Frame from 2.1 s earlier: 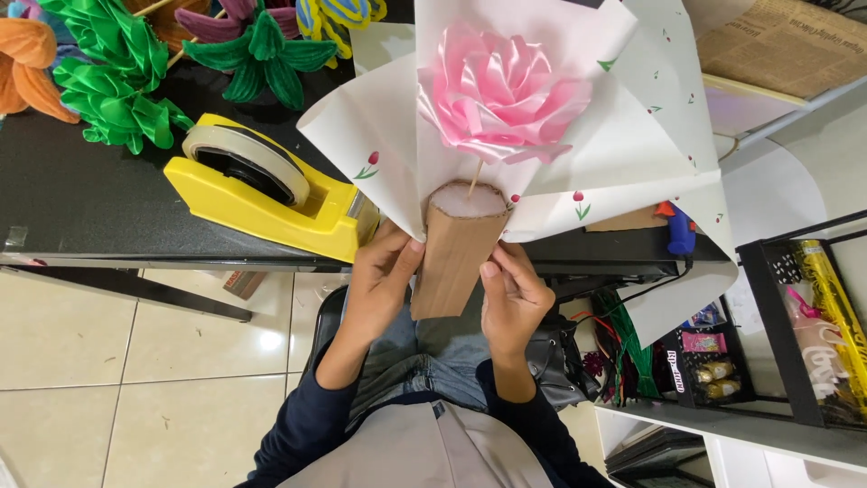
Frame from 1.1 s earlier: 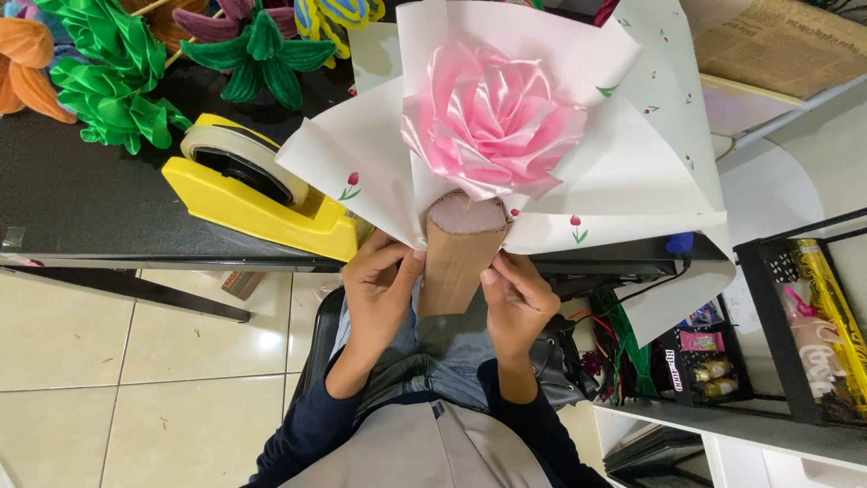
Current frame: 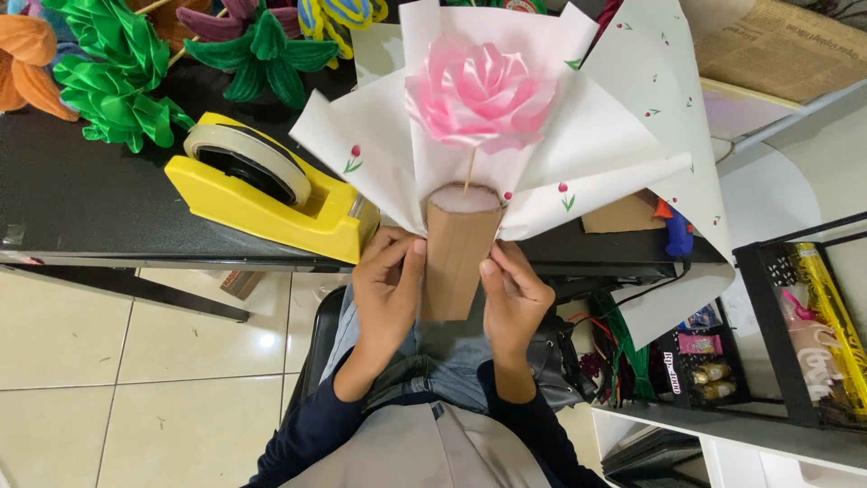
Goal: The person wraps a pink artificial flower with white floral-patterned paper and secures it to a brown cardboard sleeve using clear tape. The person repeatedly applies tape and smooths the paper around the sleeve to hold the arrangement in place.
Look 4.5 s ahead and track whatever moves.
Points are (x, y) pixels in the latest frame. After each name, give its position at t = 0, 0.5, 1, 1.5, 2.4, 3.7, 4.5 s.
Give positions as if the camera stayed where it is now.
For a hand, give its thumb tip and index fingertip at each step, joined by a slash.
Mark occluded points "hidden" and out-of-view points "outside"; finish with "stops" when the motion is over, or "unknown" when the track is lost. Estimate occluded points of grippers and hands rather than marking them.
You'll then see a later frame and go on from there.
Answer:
pink flower bouquet with white paper and cardboard sleeve: (469, 179) (478, 176) (479, 186) (486, 201) (480, 173) (492, 169) (492, 151)
left hand: (418, 241)/(436, 238) (424, 254)/(421, 234) (429, 251)/(427, 245) (442, 267)/(435, 231) (446, 250)/(438, 224) (438, 240)/(448, 234) (466, 248)/(447, 212)
right hand: (483, 263)/(495, 245) (492, 257)/(496, 238) (494, 266)/(495, 247) (497, 277)/(495, 263) (489, 259)/(501, 243) (495, 256)/(506, 239) (495, 235)/(503, 216)

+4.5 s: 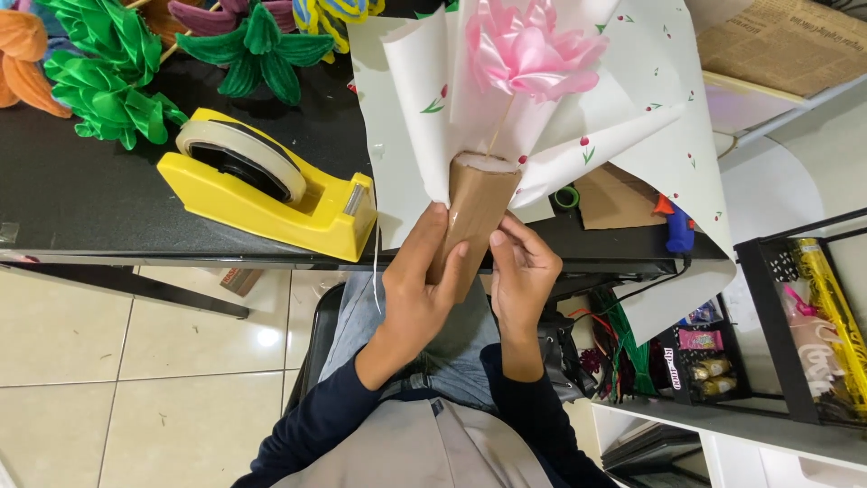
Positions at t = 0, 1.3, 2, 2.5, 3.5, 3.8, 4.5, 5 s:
pink flower bouquet with white paper and cardboard sleeve: (490, 146) (472, 146) (474, 142) (478, 143) (480, 148) (485, 150) (492, 137) (475, 114)
left hand: (465, 246)/(445, 209) (442, 241)/(427, 201) (446, 245)/(426, 205) (445, 245)/(429, 203) (440, 246)/(429, 204) (438, 249)/(434, 212) (469, 256)/(440, 207) (458, 214)/(430, 158)
right hand: (494, 231)/(502, 213) (487, 237)/(500, 214) (490, 238)/(501, 212) (493, 237)/(503, 208) (488, 243)/(499, 222) (490, 242)/(502, 219) (505, 230)/(506, 217) (514, 209)/(500, 195)

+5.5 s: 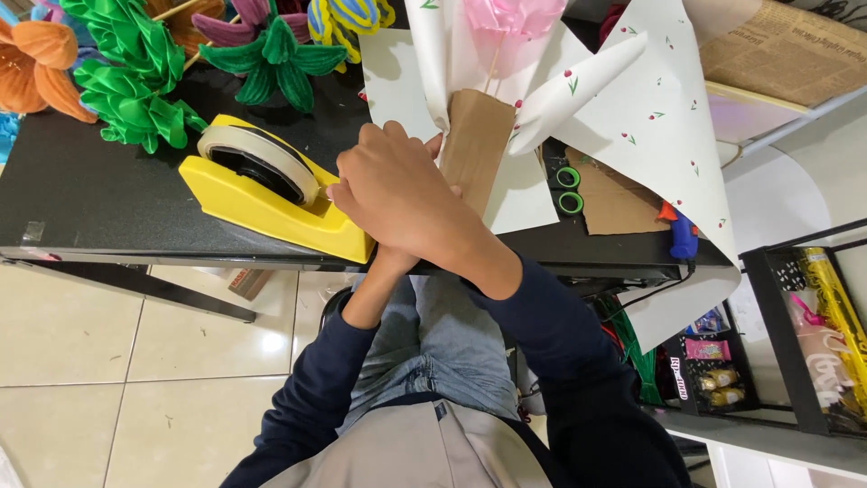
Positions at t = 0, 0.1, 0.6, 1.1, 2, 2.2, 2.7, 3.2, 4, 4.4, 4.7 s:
pink flower bouquet with white paper and cardboard sleeve: (485, 100) (487, 99) (489, 102) (487, 103) (481, 105) (481, 106) (482, 107) (482, 108) (482, 109) (490, 105) (506, 107)
strip of clear tape: hidden hidden hidden (395, 220) (403, 220) (405, 219) (413, 225) hidden hidden (536, 171) (489, 158)
left hand: (455, 199)/(431, 142) (454, 198)/(430, 139) (456, 201)/(433, 140) (456, 196)/(440, 139) (452, 194)/(438, 142) (452, 193)/(438, 144) (452, 192)/(439, 142) (460, 192)/(441, 143) (461, 198)/(446, 155) (471, 201)/(456, 141) (477, 207)/(468, 156)
right hand: (332, 186)/(356, 179) (334, 182)/(358, 180) (369, 195)/(407, 208) (415, 233)/(459, 255) (432, 228)/(458, 251) (434, 227)/(460, 246) (453, 235)/(453, 250) (459, 211)/(448, 211) (391, 206)/(392, 206) (559, 144)/(552, 140) (498, 162)/(493, 158)

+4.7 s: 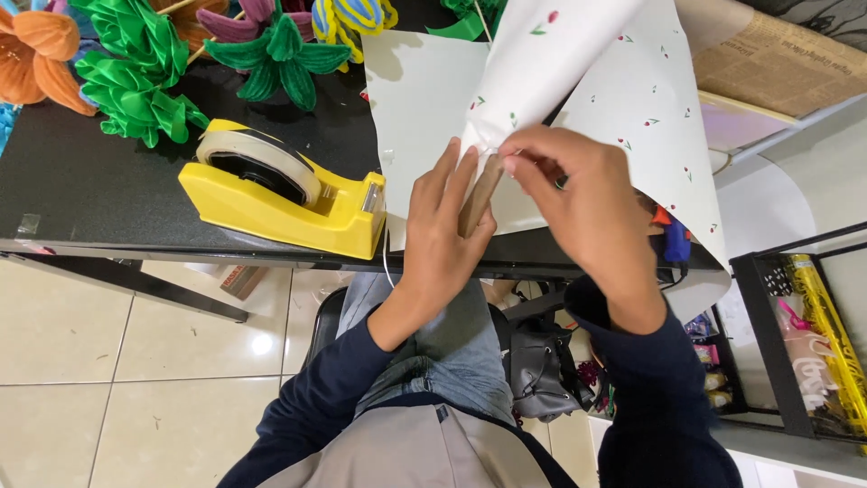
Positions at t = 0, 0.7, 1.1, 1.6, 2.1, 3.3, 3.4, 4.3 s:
pink flower bouquet with white paper and cardboard sleeve: (512, 106) (516, 107) (517, 107) (524, 105) (490, 103) (510, 109) (507, 109) (502, 112)
strip of clear tape: (496, 155) (486, 159) (486, 161) (499, 168) (508, 177) (498, 166) (497, 166) (491, 176)
left hand: (480, 205)/(474, 153) (475, 197)/(477, 159) (475, 198)/(485, 156) (487, 204)/(497, 160) (468, 196)/(464, 149) (481, 207)/(479, 153) (482, 208)/(477, 152) (468, 210)/(453, 156)
right hand: (506, 159)/(500, 156) (493, 159)/(517, 158) (493, 160)/(514, 159) (507, 175)/(519, 176) (525, 190)/(539, 168) (508, 174)/(514, 180) (508, 170)/(516, 182) (511, 179)/(523, 182)

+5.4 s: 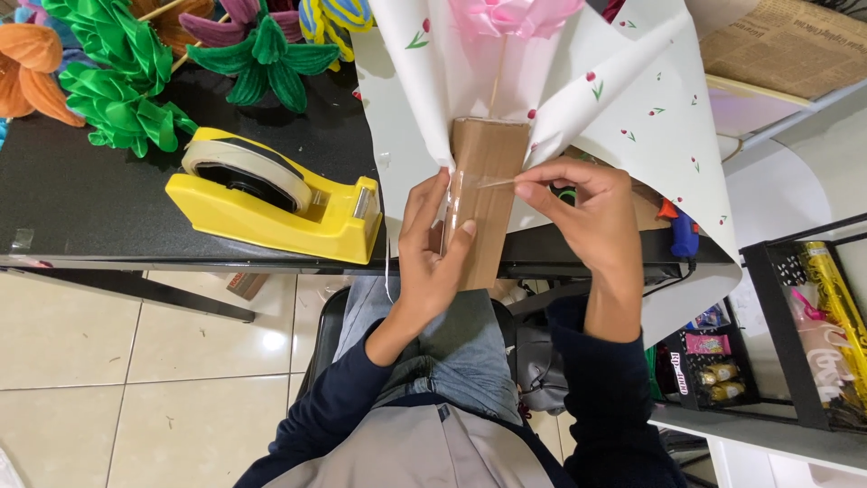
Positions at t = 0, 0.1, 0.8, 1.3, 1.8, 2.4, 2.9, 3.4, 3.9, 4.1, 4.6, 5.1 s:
pink flower bouquet with white paper and cardboard sleeve: (492, 119) (494, 119) (492, 126) (495, 137) (482, 142) (489, 138) (495, 126) (489, 127) (493, 117) (481, 105) (493, 101) (500, 102)
strip of clear tape: (490, 183) (493, 184) (492, 193) (490, 211) (480, 219) (483, 214) (478, 195) (478, 190) (489, 178) hidden hidden hidden
left hand: (466, 222)/(443, 166) (464, 226)/(443, 168) (470, 236)/(440, 187) (470, 249)/(440, 201) (463, 250)/(436, 201) (460, 246)/(443, 190) (456, 228)/(444, 173) (454, 209)/(439, 173) (472, 213)/(450, 174) (458, 192)/(440, 162) (454, 185)/(440, 164) (455, 195)/(441, 163)
right hand: (508, 190)/(515, 180) (514, 191)/(520, 180) (523, 190)/(533, 178) (523, 207)/(527, 206) (505, 209)/(511, 214) (512, 193)/(493, 178) (514, 192)/(497, 181) (513, 196)/(502, 178) (523, 178)/(514, 179) (531, 166)/(509, 169) (337, 177)/(350, 190) (329, 185)/(357, 197)

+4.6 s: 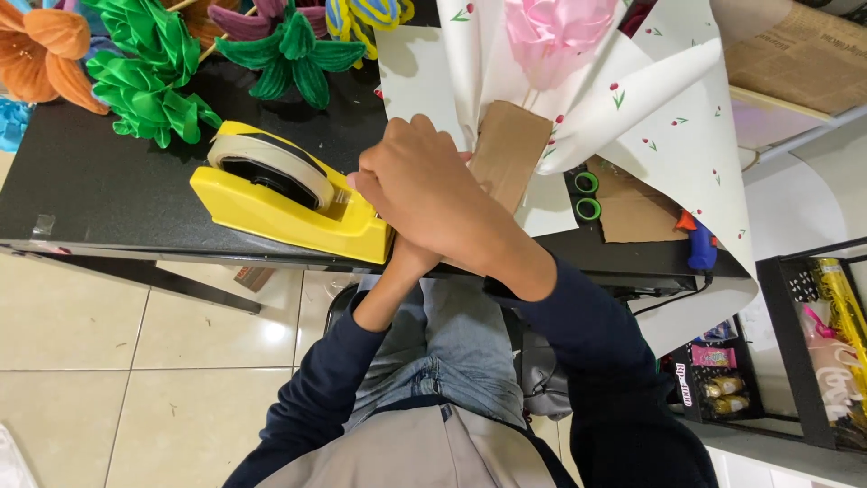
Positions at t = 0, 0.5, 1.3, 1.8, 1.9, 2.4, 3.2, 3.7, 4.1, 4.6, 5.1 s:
pink flower bouquet with white paper and cardboard sleeve: (520, 106) (525, 106) (515, 109) (501, 112) (495, 111) (497, 105) (499, 112) (499, 118) (492, 122) (493, 123) (494, 142)
strip of clear tape: hidden hidden (402, 209) (454, 207) (466, 206) (542, 202) (516, 189) (511, 197) (508, 205) (511, 207) hidden
left hand: (475, 189)/(462, 167) (474, 198)/(462, 165) (476, 201)/(461, 154) (471, 203)/(451, 160) (471, 207)/(449, 163) (452, 184)/(457, 154) (482, 220)/(454, 162) (489, 230)/(457, 164) (491, 228)/(454, 174) (499, 235)/(444, 181) (504, 242)/(427, 206)
right hand: (359, 176)/(370, 189) (351, 184)/(377, 197) (421, 208)/(446, 213) (427, 196)/(448, 202) (433, 193)/(452, 203) (570, 181)/(570, 204) (537, 190)/(544, 208) (521, 193)/(554, 209) (520, 201)/(549, 221) (532, 207)/(545, 236) (519, 221)/(546, 260)

